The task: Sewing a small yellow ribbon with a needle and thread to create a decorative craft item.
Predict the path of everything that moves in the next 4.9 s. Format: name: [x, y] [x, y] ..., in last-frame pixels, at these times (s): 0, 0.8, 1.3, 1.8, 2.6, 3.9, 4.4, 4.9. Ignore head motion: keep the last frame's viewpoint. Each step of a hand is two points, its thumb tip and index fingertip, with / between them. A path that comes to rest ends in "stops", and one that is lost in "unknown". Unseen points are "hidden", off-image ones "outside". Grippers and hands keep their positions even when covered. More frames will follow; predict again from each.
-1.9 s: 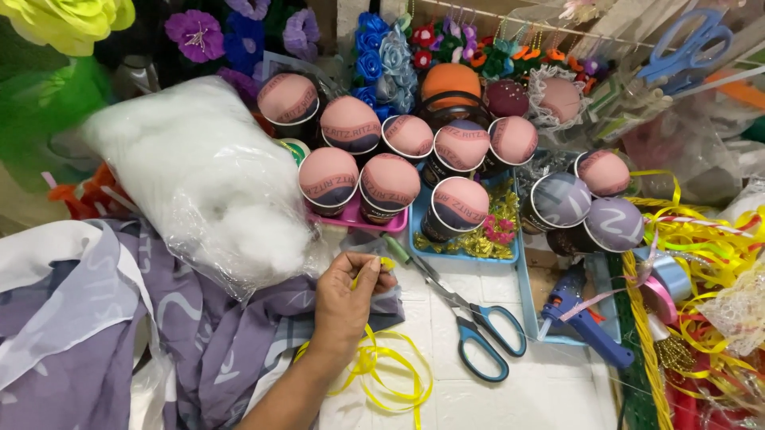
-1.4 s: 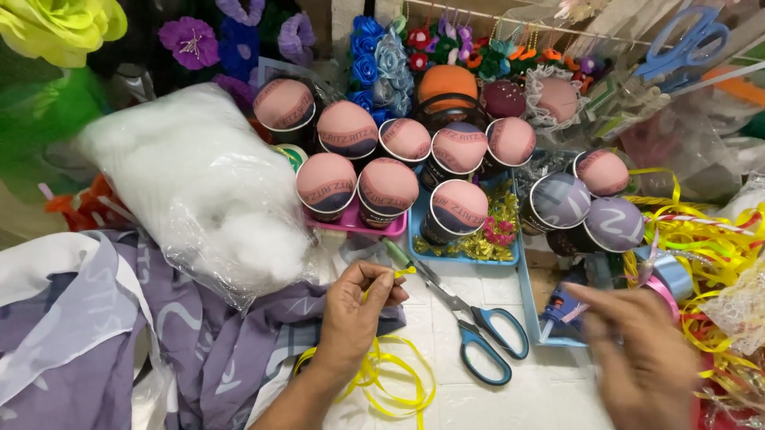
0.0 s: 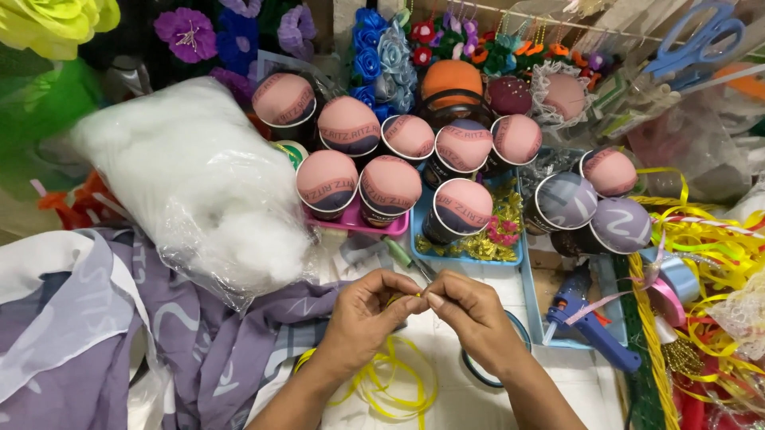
narrow yellow ribbon: [387, 357] [400, 358] [404, 356] [407, 357] [396, 355] [393, 360] stops
sewing needle with thread: hidden hidden hidden hidden [450, 271] [449, 254] stops
left hand: [417, 301]/[415, 293] [425, 312]/[419, 280] [420, 299]/[422, 292] [425, 309]/[417, 274] [417, 302]/[424, 283] [419, 307]/[421, 309] [427, 314]/[433, 313] [430, 321]/[438, 309]
right hand: [430, 296]/[421, 310] [438, 299]/[435, 312] [433, 301]/[432, 314] [432, 294]/[434, 310] [458, 277]/[456, 293] [466, 262]/[467, 273] stops

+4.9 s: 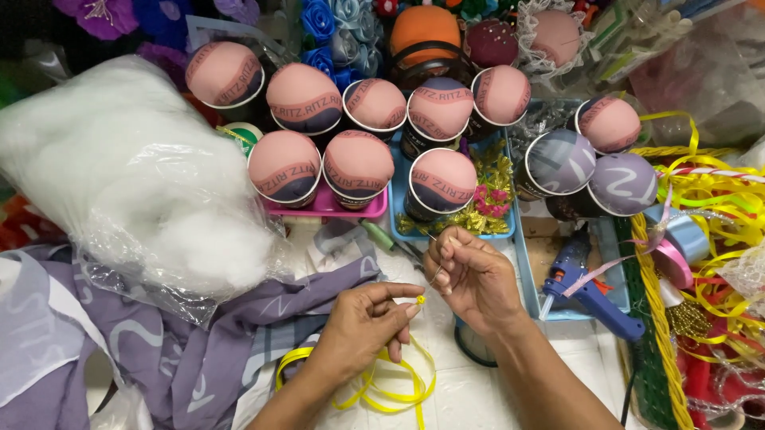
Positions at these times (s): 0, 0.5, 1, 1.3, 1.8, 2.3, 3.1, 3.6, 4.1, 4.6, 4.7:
narrow yellow ribbon: [380, 356] [398, 361] [397, 362] [388, 359] [381, 355] [379, 337] [382, 322] [378, 322] [378, 322] stops
sewing needle with thread: [432, 236] [426, 237] [421, 242] [420, 238] [413, 250] [409, 241] [412, 227] hidden hidden hidden hidden
left hand: [415, 308]/[423, 293] [411, 306]/[413, 303] [407, 303]/[409, 299] [403, 297]/[405, 298] [402, 286]/[402, 290] [402, 261]/[400, 268] [402, 243]/[402, 240] [392, 251]/[402, 241] [384, 241]/[386, 230] [387, 246]/[402, 237] [390, 251]/[409, 242]
right hand: [448, 248]/[452, 256] [444, 254]/[449, 262] [435, 255]/[443, 270] [433, 251]/[434, 266] [419, 254]/[418, 271] [416, 241]/[413, 253] [415, 241]/[408, 255] [420, 238]/[414, 254] [446, 240]/[434, 224] [435, 260]/[425, 227] [429, 262]/[434, 218]

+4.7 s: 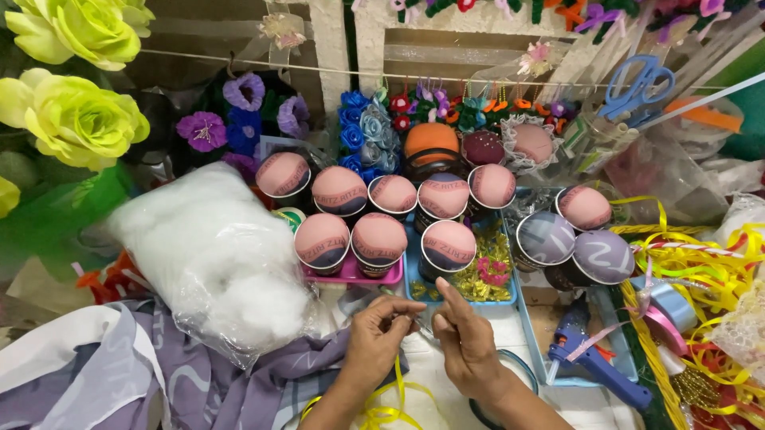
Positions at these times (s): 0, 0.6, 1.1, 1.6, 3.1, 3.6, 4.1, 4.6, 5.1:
left hand: [408, 314]/[424, 306] [421, 319]/[428, 310] [411, 308]/[412, 307] [405, 305]/[413, 297] [408, 310]/[409, 294] [410, 312]/[404, 288] [413, 316]/[414, 295] [405, 311]/[412, 293] [413, 311]/[417, 309]
right hand: [439, 321]/[441, 284] [426, 322]/[435, 279] [420, 319]/[424, 319] [429, 313]/[430, 322] [426, 312]/[428, 316] [437, 307]/[425, 291] [420, 316]/[419, 311] [430, 311]/[427, 316] [425, 314]/[427, 318]

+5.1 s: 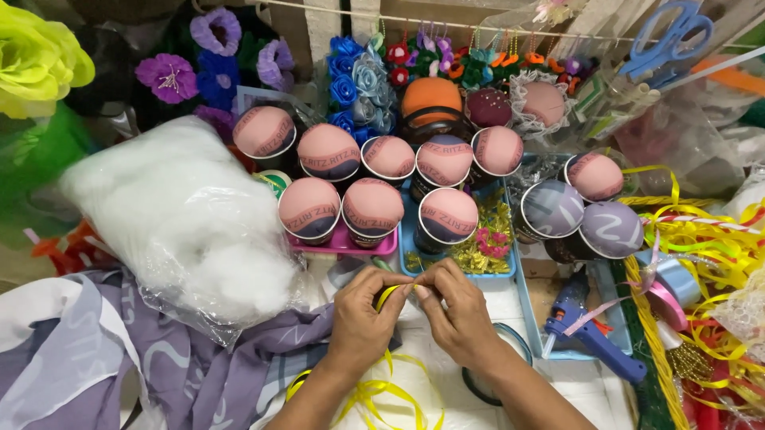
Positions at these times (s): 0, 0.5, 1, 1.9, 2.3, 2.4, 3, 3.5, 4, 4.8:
sewing needle with thread: [420, 276] [418, 281] hidden hidden [408, 286] [405, 288] hidden hidden hidden hidden
left hand: [407, 284]/[411, 282] [404, 285]/[408, 289] [407, 287]/[407, 291] [402, 284]/[404, 289] [380, 271]/[380, 270] [383, 274]/[381, 271] [406, 290]/[402, 287] [411, 291]/[410, 290] [401, 284]/[403, 281] [417, 298]/[420, 301]
right hand: [420, 288]/[421, 292] [421, 289]/[423, 293] [424, 290]/[423, 296] [434, 288]/[426, 294] [427, 287]/[420, 289] [415, 296]/[415, 298] [426, 291]/[420, 277] [428, 291]/[424, 282] [457, 282]/[444, 264] [500, 281]/[479, 246]

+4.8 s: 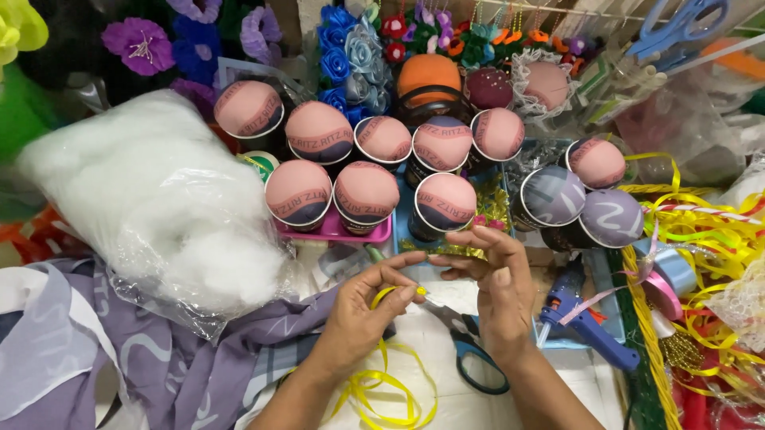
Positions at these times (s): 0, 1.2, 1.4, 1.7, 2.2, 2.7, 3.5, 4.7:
narrow yellow ribbon: [382, 352] [385, 360] [386, 362] [388, 364] [398, 357] [389, 367] stops
left hand: [411, 289]/[414, 292] [407, 285]/[408, 283] [409, 287]/[410, 284] [415, 292]/[415, 291] [408, 287]/[405, 267] [413, 291]/[416, 291] stops
right hand: [500, 272]/[478, 235] [423, 291]/[419, 284] [422, 289]/[420, 286] [426, 284]/[424, 288] [438, 274]/[436, 284] [435, 281]/[422, 282] [422, 289]/[422, 291] [420, 286]/[425, 293]

